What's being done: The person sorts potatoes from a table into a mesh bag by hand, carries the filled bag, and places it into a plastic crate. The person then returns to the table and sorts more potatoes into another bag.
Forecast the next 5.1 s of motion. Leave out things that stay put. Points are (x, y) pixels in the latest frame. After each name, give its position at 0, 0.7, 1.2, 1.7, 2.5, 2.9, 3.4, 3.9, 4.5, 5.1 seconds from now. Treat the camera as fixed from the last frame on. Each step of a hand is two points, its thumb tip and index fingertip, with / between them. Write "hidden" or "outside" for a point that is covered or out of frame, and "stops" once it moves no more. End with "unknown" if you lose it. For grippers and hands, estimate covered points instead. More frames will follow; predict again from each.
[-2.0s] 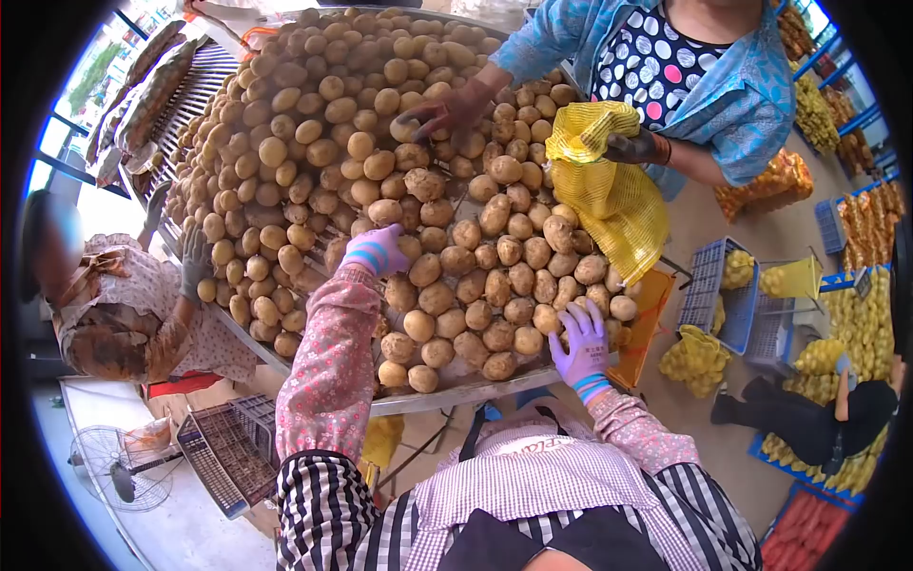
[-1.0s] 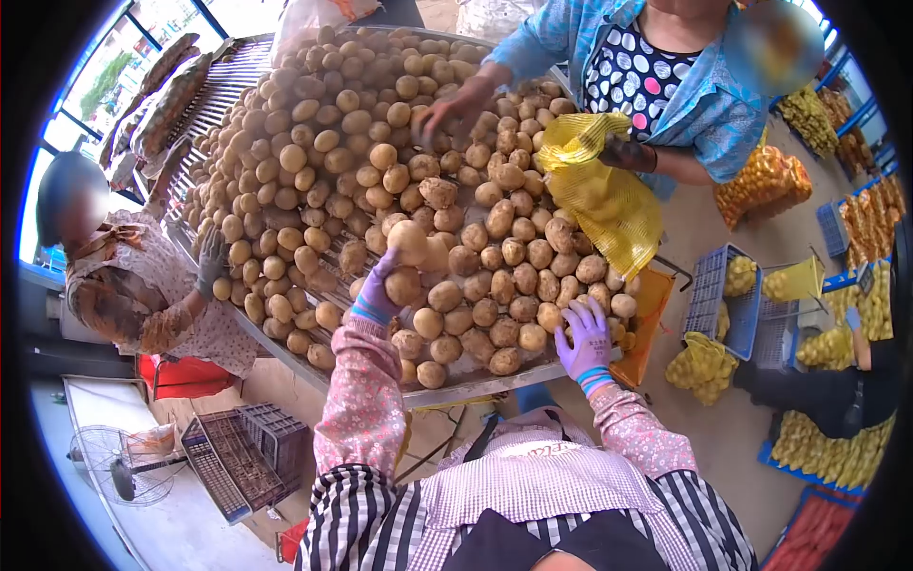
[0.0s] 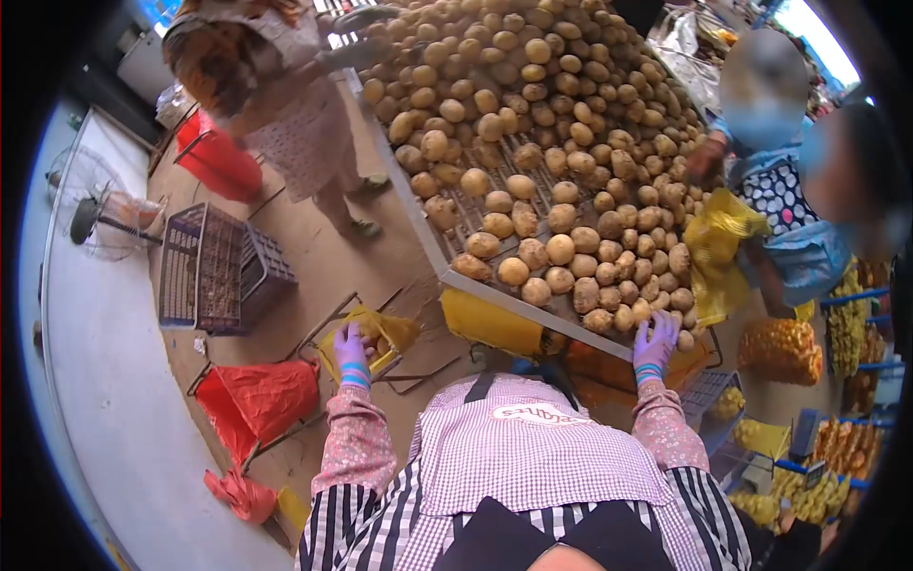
pair of potatoes: hidden hidden hidden (586, 237) (551, 253) (451, 304) (464, 319) (529, 294) (533, 289) (529, 301)
left hand: (360, 321)/(356, 324) (581, 252)/(575, 231) (523, 268)/(514, 243) (579, 248)/(583, 224) (556, 249)/(560, 232) (434, 283)/(460, 269) (443, 298)/(472, 285) (508, 270)/(532, 266) (512, 268)/(536, 264) (497, 283)/(534, 276)
right hand: (644, 323)/(654, 314) (649, 323)/(658, 316) (649, 322)/(658, 315) (650, 323)/(659, 316) (649, 324)/(658, 318) (618, 300)/(630, 286) (593, 219)/(594, 208) (614, 187)/(615, 169) (617, 189)/(613, 175) (587, 226)/(588, 203)

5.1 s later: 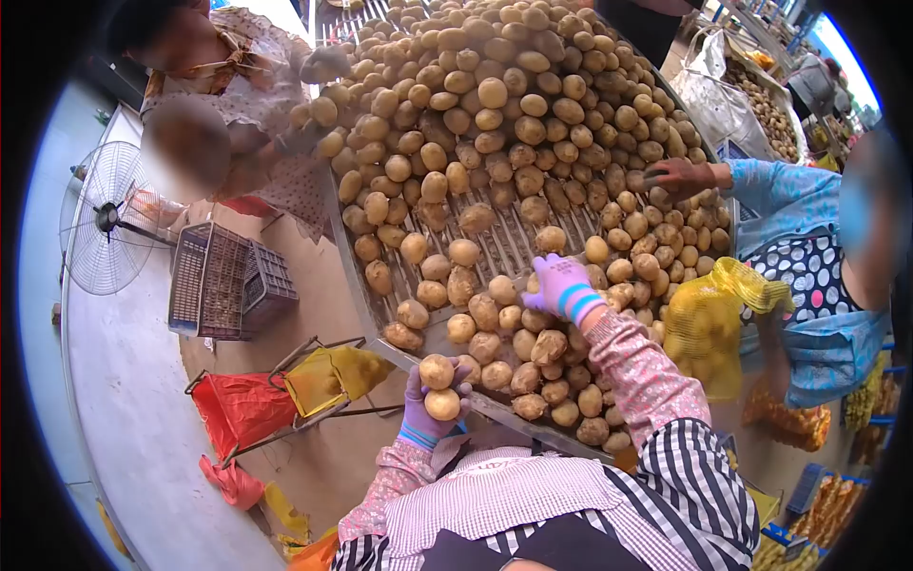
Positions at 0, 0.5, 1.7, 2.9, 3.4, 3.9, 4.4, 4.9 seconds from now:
pair of potatoes: (439, 387) (389, 386) hidden hidden hidden hidden hidden hidden
single potato: (535, 283) (406, 365) hidden hidden hidden hidden hidden hidden
smooth pale potatoes: hidden hidden hidden hidden hidden hidden (448, 262) (419, 342)
left hand: (407, 366)/(452, 361) (358, 369)/(401, 357) (300, 339)/(311, 330) (436, 191)/(451, 164) (491, 280)/(511, 259) (532, 262)/(523, 231) (439, 272)/(453, 240) (427, 348)/(427, 325)
right hand: (530, 305)/(540, 275) (403, 382)/(400, 342) (424, 251)/(416, 226) (542, 368)/(563, 349) (539, 362)/(558, 344) (541, 362)/(559, 344) (538, 361)/(558, 342) (473, 331)/(475, 291)

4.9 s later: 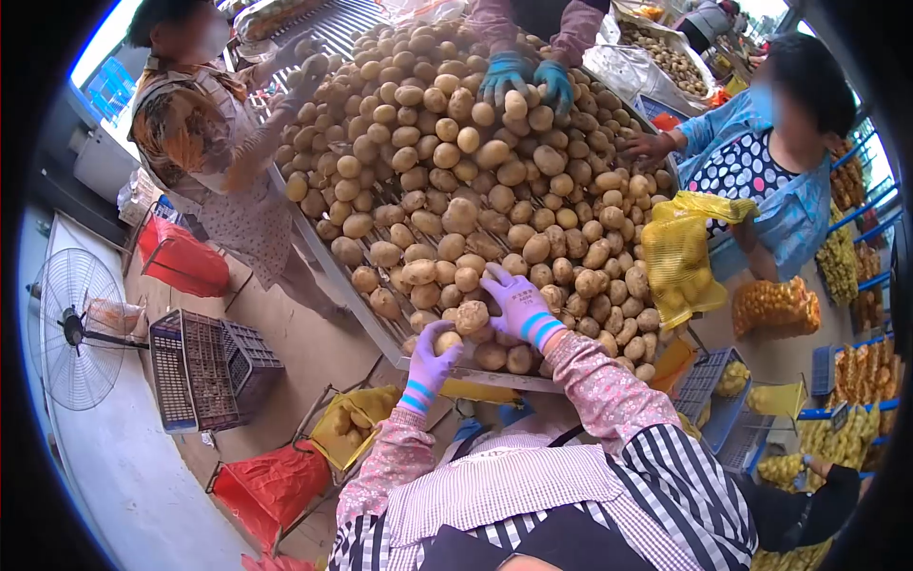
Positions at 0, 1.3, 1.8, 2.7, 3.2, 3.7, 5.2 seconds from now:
smooth pale potatoes: (448, 343) (449, 343) (448, 338) (448, 336) (448, 335) (432, 332) (369, 388)
handful of pale potatoes: hidden hidden hidden hidden (470, 212) (455, 228) (402, 345)
left hand: (458, 345)/(449, 325) (458, 343)/(451, 322) (460, 336)/(450, 321) (460, 330)/(448, 318) (460, 328)/(447, 317) (442, 328)/(432, 309) (337, 377)/(363, 356)
right hand: (492, 317)/(482, 280) (674, 83)/(666, 83) (509, 156)/(517, 133) (449, 166)/(444, 137) (458, 208)/(461, 199) (453, 241)/(450, 216) (411, 309)/(385, 333)

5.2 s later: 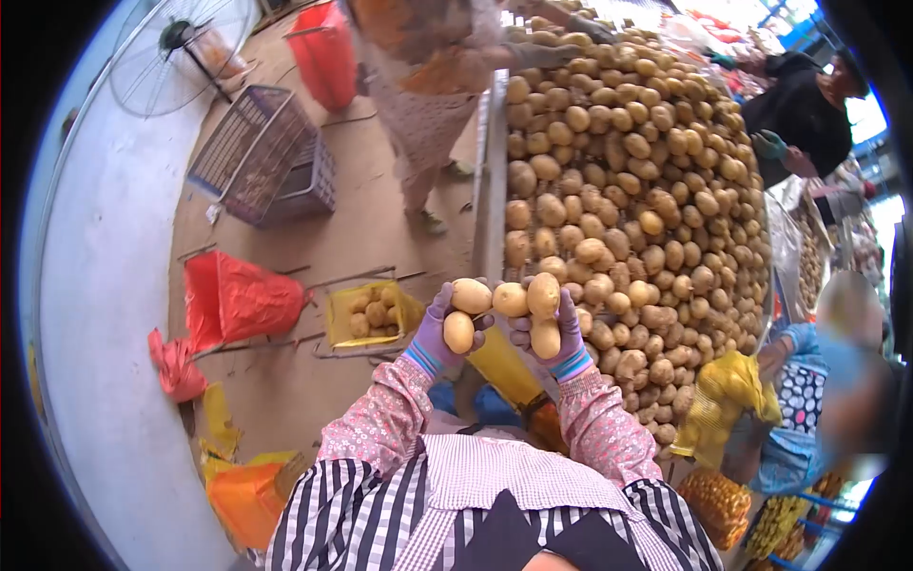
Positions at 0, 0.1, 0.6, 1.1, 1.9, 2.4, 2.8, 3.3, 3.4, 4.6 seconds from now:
smooth pale potatoes: (464, 314) (421, 324) hidden hidden hidden hidden hidden hidden hidden hidden
handful of pale potatoes: (534, 307) (479, 311) hidden hidden hidden hidden hidden hidden hidden hidden
yellow mesh bag: (371, 313) (371, 313) (371, 313) (371, 313) (382, 317) (378, 317) (376, 304) (355, 318) (347, 325) (395, 492)
metal bag stand: (362, 315) (362, 315) (362, 315) (363, 316) (379, 323) (373, 324) (354, 317) (372, 335) stops
left hand: (447, 282)/(479, 282) (403, 296)/(432, 294) (336, 321)/(343, 320) (325, 317)/(316, 313) (343, 334)/(333, 335) (340, 345)/(336, 335) (337, 330)/(331, 331) (314, 322)/(310, 327) (307, 328)/(304, 331) (364, 518)/(352, 520)
right hand: (569, 288)/(526, 284) (501, 287)/(467, 296) (404, 307)/(404, 305) (416, 344)/(410, 346) (310, 352)/(317, 347) (306, 352)/(313, 350) (305, 365)/(315, 370) (338, 405)/(347, 405) (353, 414)/(361, 414) (425, 519)/(423, 518)

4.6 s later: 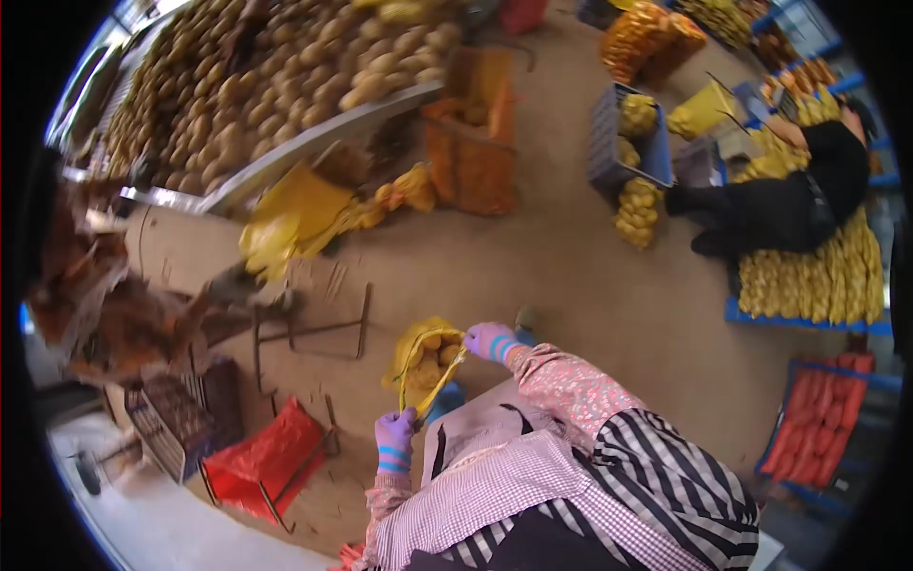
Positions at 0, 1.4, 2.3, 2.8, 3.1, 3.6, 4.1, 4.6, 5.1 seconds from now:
yellow mesh bag: (428, 363) (627, 204) (630, 189) stops
left hand: (412, 408)/(414, 424) (626, 184)/(621, 190) (641, 163)/(633, 166) (605, 237)/(600, 246) (582, 331)/(576, 337) (510, 354)/(509, 354) (427, 226)/(426, 229) (388, 82)/(362, 60) (423, 44)/(419, 27)
right hand: (463, 337)/(471, 340) (658, 213)/(653, 223) (663, 196)/(659, 201) (687, 270)/(685, 275) (686, 265)/(685, 273) (587, 190)/(587, 194) (468, 88)/(466, 83) (434, 71)/(444, 64) (482, 57)/(468, 66)

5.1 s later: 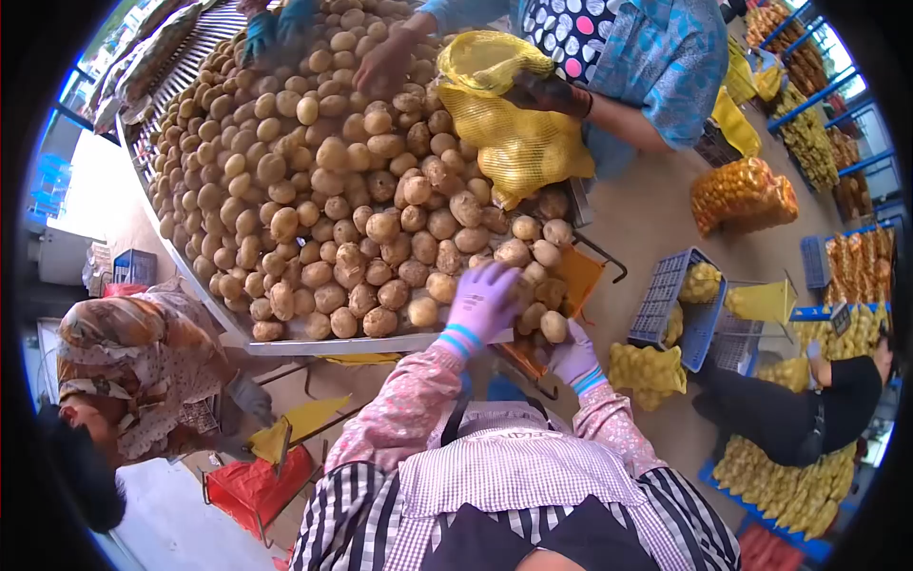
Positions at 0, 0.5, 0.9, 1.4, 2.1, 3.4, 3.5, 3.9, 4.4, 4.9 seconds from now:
handful of brown potatoes: hidden (453, 289) (443, 308) (389, 341) (440, 348) (417, 409) (421, 413) (360, 447) (298, 434) (254, 418)
left hand: (513, 298)/(517, 270) (465, 291)/(459, 273) (424, 284)/(457, 276) (361, 325)/(394, 311) (398, 336)/(435, 317) (378, 409)/(406, 390) (380, 413)/(407, 394) (330, 456)/(343, 435) (274, 445)/(282, 425) (238, 424)/(253, 414)
right hand: (570, 316)/(553, 313) (555, 295)/(549, 300) (502, 268)/(511, 248) (500, 297)/(499, 263) (457, 309)/(460, 304) (354, 335)/(333, 312) (355, 334)/(340, 310) (405, 330)/(386, 295) (363, 330)/(356, 312) (372, 329)/(363, 300)

